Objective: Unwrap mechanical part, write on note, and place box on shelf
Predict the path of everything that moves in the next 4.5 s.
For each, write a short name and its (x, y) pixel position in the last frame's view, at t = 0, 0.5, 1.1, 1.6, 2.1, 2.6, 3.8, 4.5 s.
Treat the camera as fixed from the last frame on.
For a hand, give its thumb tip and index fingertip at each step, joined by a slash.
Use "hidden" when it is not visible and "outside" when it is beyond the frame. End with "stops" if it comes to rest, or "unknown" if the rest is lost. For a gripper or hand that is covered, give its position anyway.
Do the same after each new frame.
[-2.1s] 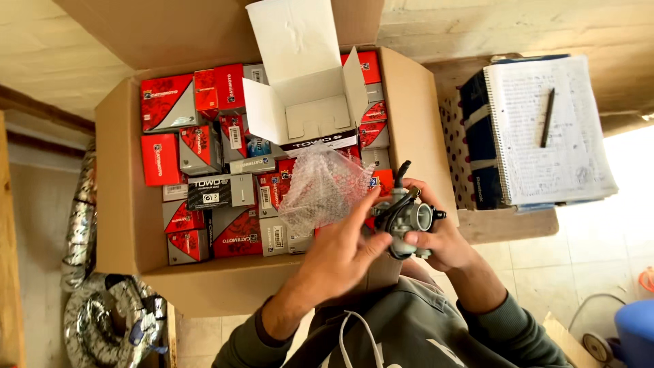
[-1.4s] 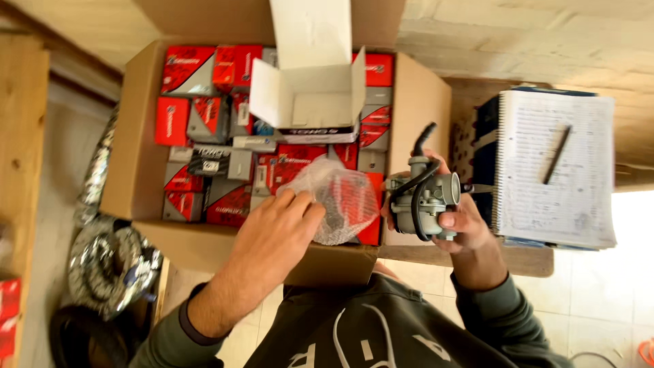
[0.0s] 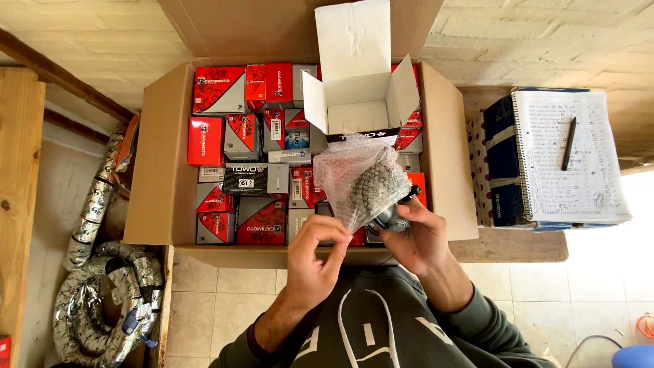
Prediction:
metal carburetor with black hose: (384, 196) (366, 201) (338, 213) (353, 212) (357, 212) (349, 223) (340, 219) (352, 185)
clear bubble wrap bag: (358, 180) (366, 191) (332, 200) (350, 197) (349, 201) (348, 213) (340, 216) (352, 180)
left hand: (349, 237)/(348, 241) (351, 227)/(342, 204) (311, 193)/(291, 157) (342, 196)/(343, 198) (351, 221)/(351, 224) (342, 202)/(353, 198) (344, 206)/(343, 187) (338, 236)/(346, 142)
right hand: (394, 210)/(378, 183) (354, 235)/(358, 181) (343, 199)/(348, 198) (360, 200)/(379, 168) (351, 228)/(353, 204) (357, 215)/(359, 219) (335, 237)/(338, 194) (359, 166)/(346, 152)

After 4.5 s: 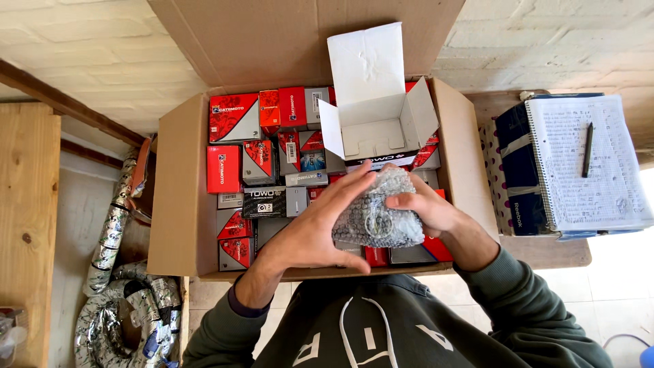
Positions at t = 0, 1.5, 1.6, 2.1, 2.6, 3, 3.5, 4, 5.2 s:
metal carburetor with black hose: (379, 217) (377, 129) (374, 129) (367, 138) (371, 135) (367, 142) (383, 139) hidden hidden
clear bubble wrap bag: (378, 212) (376, 128) (373, 128) (366, 135) (371, 133) (366, 140) (382, 138) (371, 139) hidden
left hand: (370, 271)/(372, 175) (339, 135)/(330, 118) (336, 135)/(329, 120) (331, 135)/(327, 118) (333, 137)/(326, 117) (332, 139)/(323, 119) (344, 133)/(351, 122) (361, 142)/(333, 112) (366, 172)/(380, 140)
right hand: (384, 196)/(368, 180) (392, 153)/(370, 100) (386, 153)/(366, 103) (388, 153)/(365, 112) (391, 152)/(368, 113) (392, 160)/(367, 119) (437, 110)/(443, 97) (380, 134)/(394, 88) (385, 176)/(386, 150)

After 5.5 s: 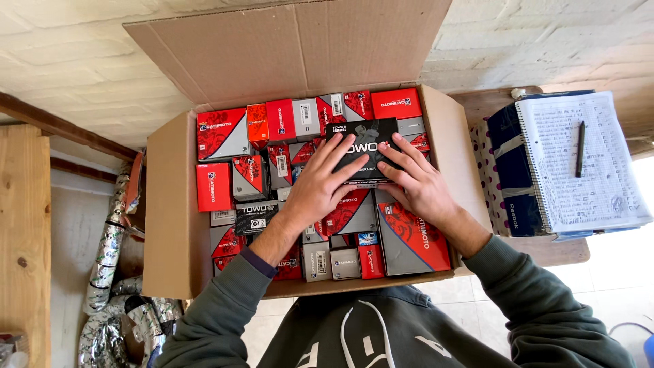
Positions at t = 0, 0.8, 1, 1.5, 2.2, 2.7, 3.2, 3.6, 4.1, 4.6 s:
black TOWO box with white interior: (363, 153) (354, 149) (298, 82) (198, 195) outside outside outside outside outside outside
left hand: (358, 183)/(369, 155) (352, 187)/(346, 132) (311, 116)/(276, 61) (216, 216)/(168, 187) outside outside outside outside outside outside
right hand: (376, 183)/(375, 164) (361, 192)/(380, 159) (219, 326)/(247, 298) outside outside outside outside outside outside outside

